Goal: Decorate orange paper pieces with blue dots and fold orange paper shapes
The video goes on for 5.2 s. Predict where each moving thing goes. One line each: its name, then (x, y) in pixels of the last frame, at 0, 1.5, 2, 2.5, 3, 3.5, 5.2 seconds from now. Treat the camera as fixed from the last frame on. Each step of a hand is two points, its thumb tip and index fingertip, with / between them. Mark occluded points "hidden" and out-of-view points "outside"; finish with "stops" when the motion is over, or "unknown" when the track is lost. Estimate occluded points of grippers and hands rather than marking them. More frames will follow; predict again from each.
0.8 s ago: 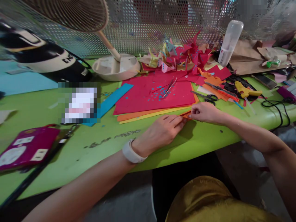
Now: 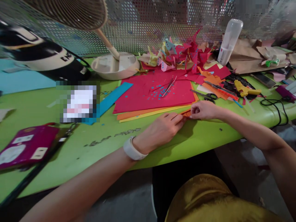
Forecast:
folded orange paper shape: (186, 115) (184, 117) (182, 117) (181, 118) (185, 117) (183, 114) (183, 106)
left hand: (178, 125)/(186, 121) (165, 129)/(179, 126) (168, 128)/(183, 123) (160, 130)/(174, 126) (181, 110)/(180, 110) (187, 114)/(186, 108) (183, 105)/(184, 107)
right hand: (190, 118)/(193, 117) (189, 120)/(194, 119) (187, 118)/(194, 118) (187, 118)/(194, 119) (195, 110)/(192, 109) (189, 105)/(187, 106) unknown

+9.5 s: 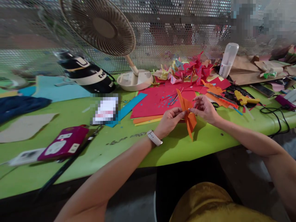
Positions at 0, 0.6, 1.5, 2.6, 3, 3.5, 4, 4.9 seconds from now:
right hand: (188, 110)/(193, 104) (188, 108)/(191, 110) (188, 110)/(191, 111) (186, 110)/(191, 111) (187, 111)/(192, 113) stops

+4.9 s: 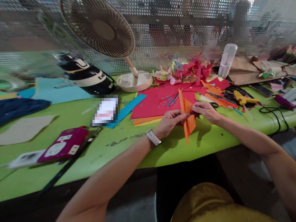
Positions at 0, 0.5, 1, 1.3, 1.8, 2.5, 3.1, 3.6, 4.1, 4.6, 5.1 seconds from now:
folded orange paper shape: (187, 115) (186, 109) (185, 109) (185, 110) (185, 110) (184, 111) (185, 111) (186, 111) (184, 110) (185, 112) (186, 114)
right hand: (189, 107)/(192, 113) (187, 111)/(193, 112) (191, 111)/(188, 113) (193, 116)/(187, 117) (192, 117)/(187, 117) (192, 119)/(186, 120) (188, 113)/(196, 119) (187, 115)/(196, 120) (188, 115)/(194, 120) (189, 118)/(194, 121) (190, 107)/(194, 115)

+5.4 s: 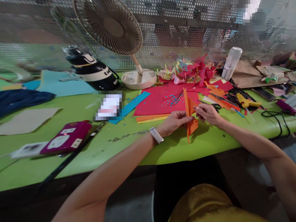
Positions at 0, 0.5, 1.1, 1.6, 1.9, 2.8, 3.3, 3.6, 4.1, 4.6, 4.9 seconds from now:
folded orange paper shape: (190, 115) (192, 116) (188, 111) (183, 106) stops
left hand: (195, 118)/(193, 120) (194, 118)/(192, 122) (192, 112)/(189, 117) (188, 107)/(183, 114) (190, 108)/(184, 115) (184, 103)/(191, 109) (185, 104)/(192, 112) (186, 105)/(192, 114) (187, 107)/(192, 115) (193, 115)/(193, 116) (192, 116)/(193, 116)
right hand: (194, 107)/(198, 115) (191, 111)/(200, 116) (191, 116)/(199, 121) (191, 124)/(182, 121) (190, 125)/(185, 123) (191, 116)/(194, 118) stops

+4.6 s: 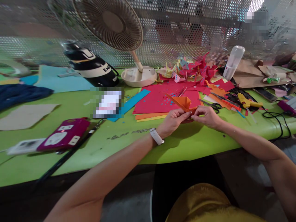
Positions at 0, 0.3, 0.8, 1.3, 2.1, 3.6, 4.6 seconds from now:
left hand: (193, 114)/(193, 115) (192, 115)/(193, 115) (189, 117)/(192, 116) (185, 120)/(191, 116) (192, 111)/(192, 114) (190, 109)/(190, 109) (188, 115)/(191, 115)
right hand: (191, 116)/(195, 120) (191, 116)/(196, 119) (190, 116)/(196, 119) (190, 116)/(196, 119) (191, 115)/(194, 118) (190, 112)/(190, 116) (210, 93)/(201, 103)

